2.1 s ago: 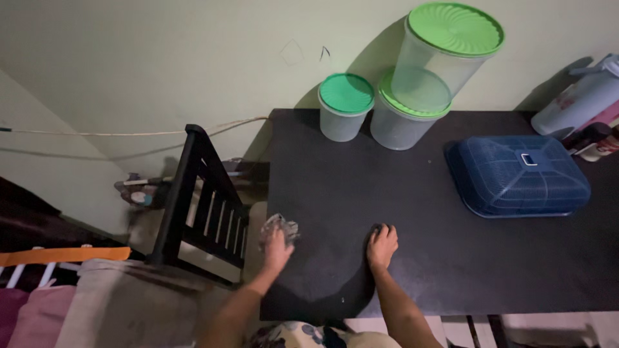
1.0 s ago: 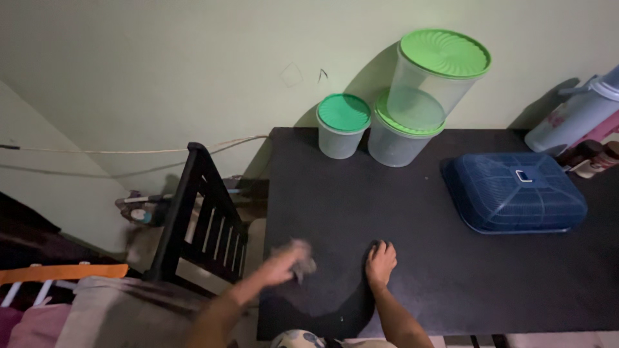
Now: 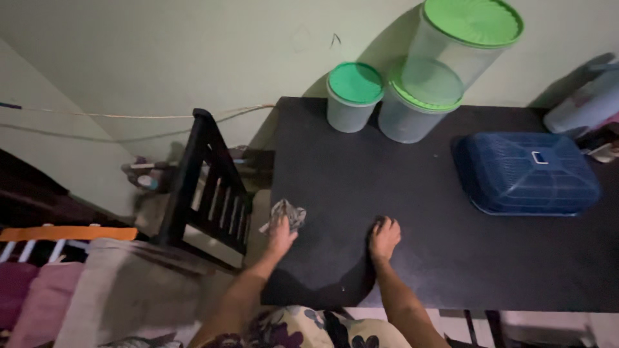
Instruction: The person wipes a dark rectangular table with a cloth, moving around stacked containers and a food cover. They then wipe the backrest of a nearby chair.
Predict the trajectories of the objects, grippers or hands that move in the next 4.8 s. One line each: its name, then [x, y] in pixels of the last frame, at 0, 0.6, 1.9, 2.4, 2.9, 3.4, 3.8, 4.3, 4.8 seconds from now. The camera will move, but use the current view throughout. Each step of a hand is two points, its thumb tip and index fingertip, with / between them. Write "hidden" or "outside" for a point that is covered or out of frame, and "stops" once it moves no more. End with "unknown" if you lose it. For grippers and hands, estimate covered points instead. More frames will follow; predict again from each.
gray patterned cloth: [285, 216] [316, 247] [290, 164] [291, 114] [288, 96] [285, 116] [286, 167] [289, 205] [284, 260]
left hand: [299, 233]/[293, 212] [315, 268]/[318, 240] [297, 176]/[291, 152] [300, 124]/[289, 103] [293, 102]/[280, 96] [287, 124]/[276, 115] [289, 178]/[278, 166] [290, 219]/[279, 207] [291, 279]/[284, 255]
right hand: [378, 219]/[388, 213] [379, 219]/[389, 213] [340, 154]/[345, 147] [336, 156]/[342, 149] [336, 154]/[344, 147] [335, 154]/[344, 147] [336, 160]/[344, 152] [331, 185]/[337, 176] [349, 202]/[356, 194]

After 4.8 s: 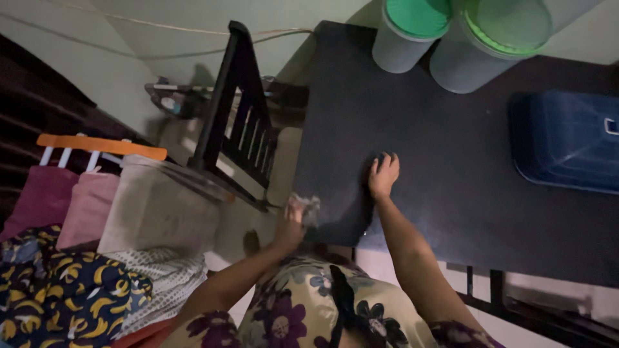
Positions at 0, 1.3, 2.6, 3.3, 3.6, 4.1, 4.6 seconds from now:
gray patterned cloth: [303, 207] [385, 214] [339, 204] [341, 173] [343, 187] [349, 148] [353, 123]
left hand: [307, 225]/[303, 203] [386, 240]/[400, 218] [327, 220]/[349, 208] [332, 179]/[349, 169] [336, 210]/[344, 199] [353, 166]/[358, 149] [361, 137]/[360, 122]
right hand: [376, 159]/[385, 152] [437, 265]/[446, 266] [370, 211]/[397, 211] [368, 215]/[393, 213] [375, 216]/[397, 216] [395, 234]/[409, 234] [423, 240]/[433, 241]

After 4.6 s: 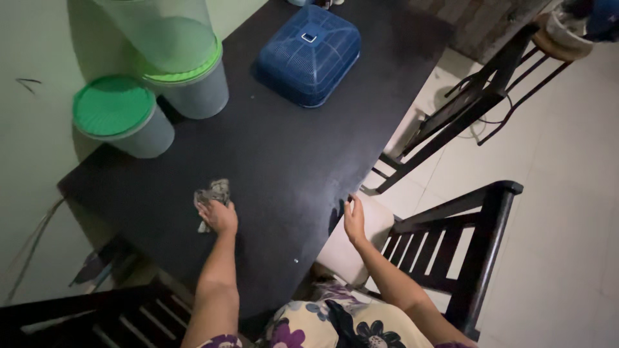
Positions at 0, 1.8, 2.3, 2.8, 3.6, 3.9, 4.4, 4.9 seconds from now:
gray patterned cloth: [213, 200] [355, 116] [289, 97] [334, 118] [330, 171] [244, 172] [337, 201] [327, 228]
left hand: [231, 199]/[216, 192] [247, 175]/[232, 168] [244, 173]/[227, 168] [243, 174]/[227, 170] [195, 238]/[177, 239] [202, 263]/[185, 260] [225, 258]/[210, 250] [265, 248]/[254, 230]
right hand: [346, 201]/[351, 192] [347, 112]/[347, 111] [272, 101]/[270, 97] [324, 123]/[324, 123] [328, 177]/[321, 170] [242, 173]/[237, 169] [329, 206]/[326, 203] [322, 229]/[321, 231]

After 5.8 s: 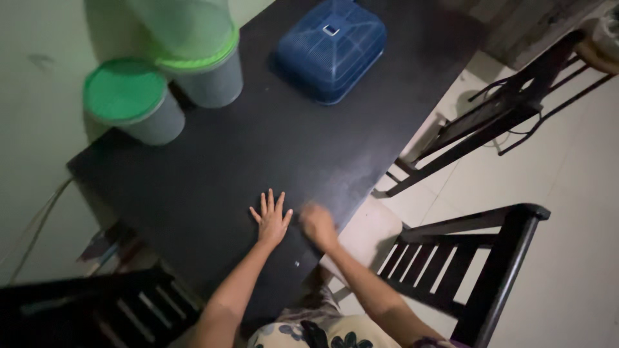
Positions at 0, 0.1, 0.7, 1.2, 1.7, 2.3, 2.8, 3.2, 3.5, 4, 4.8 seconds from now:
gray patterned cloth: [310, 215] [303, 218] [389, 128] [384, 141] [345, 183] [313, 223] [273, 264] [288, 248] [326, 220] [326, 223] [318, 235]
left hand: [291, 211]/[282, 193] [295, 202]/[286, 185] [321, 180]/[316, 162] [323, 177]/[318, 161] [318, 174]/[316, 164] [267, 201]/[258, 191] [241, 237]/[227, 224] [250, 247]/[241, 232] stops
right hand: [310, 219]/[307, 211] [301, 228]/[295, 217] [385, 131]/[385, 121] [378, 145]/[376, 138] [349, 181]/[341, 176] [314, 231]/[306, 226] [282, 267]/[270, 264] [294, 256]/[284, 250] [317, 227]/[314, 227] [314, 229]/[312, 224] [319, 248]/[312, 237]

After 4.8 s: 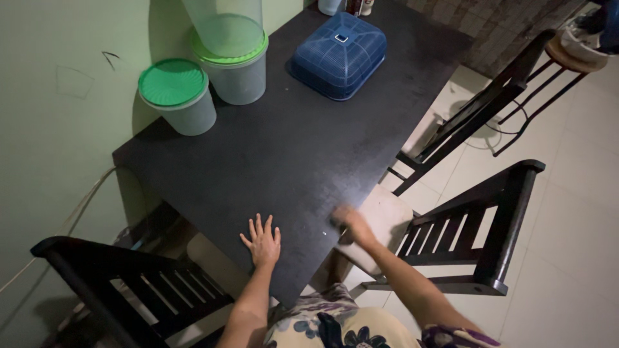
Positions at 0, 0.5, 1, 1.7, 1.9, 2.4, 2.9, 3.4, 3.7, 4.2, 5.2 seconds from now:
gray patterned cloth: [340, 216] [341, 209] [333, 205] [322, 228] [330, 202] [330, 206] [320, 223] [324, 227] [326, 214] [309, 225] [308, 240]
right hand: [341, 227]/[335, 217] [336, 216]/[331, 206] [332, 215]/[326, 206] [323, 222]/[316, 224] [326, 203]/[325, 205] [328, 209]/[323, 206] [328, 215]/[321, 212] [327, 220]/[323, 222] [329, 215]/[319, 210] [320, 224]/[309, 221] [316, 241]/[308, 232]

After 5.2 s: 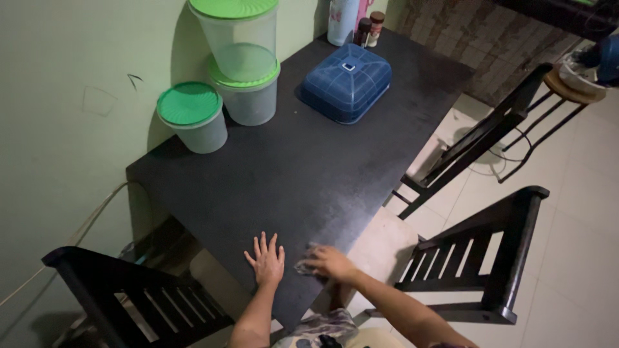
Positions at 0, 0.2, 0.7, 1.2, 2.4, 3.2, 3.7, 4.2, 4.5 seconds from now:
gray patterned cloth: [310, 261] [349, 221] [335, 213] [343, 214] [349, 185] [402, 128] [414, 106] [429, 83] [437, 77]
left hand: [281, 247]/[273, 234] [280, 247]/[273, 234] [279, 246]/[271, 233] [281, 245]/[272, 231] [361, 183]/[346, 171] [413, 131]/[403, 116] [424, 110]/[420, 92] [439, 87]/[431, 71] [448, 80]/[438, 66]
right hand: [318, 262]/[310, 252] [344, 223]/[343, 218] [339, 218]/[337, 201] [345, 219]/[348, 201] [472, 149]/[466, 140] [491, 78]/[483, 74] [500, 49]/[493, 46] [476, 49]/[468, 49] [452, 55]/[446, 55]

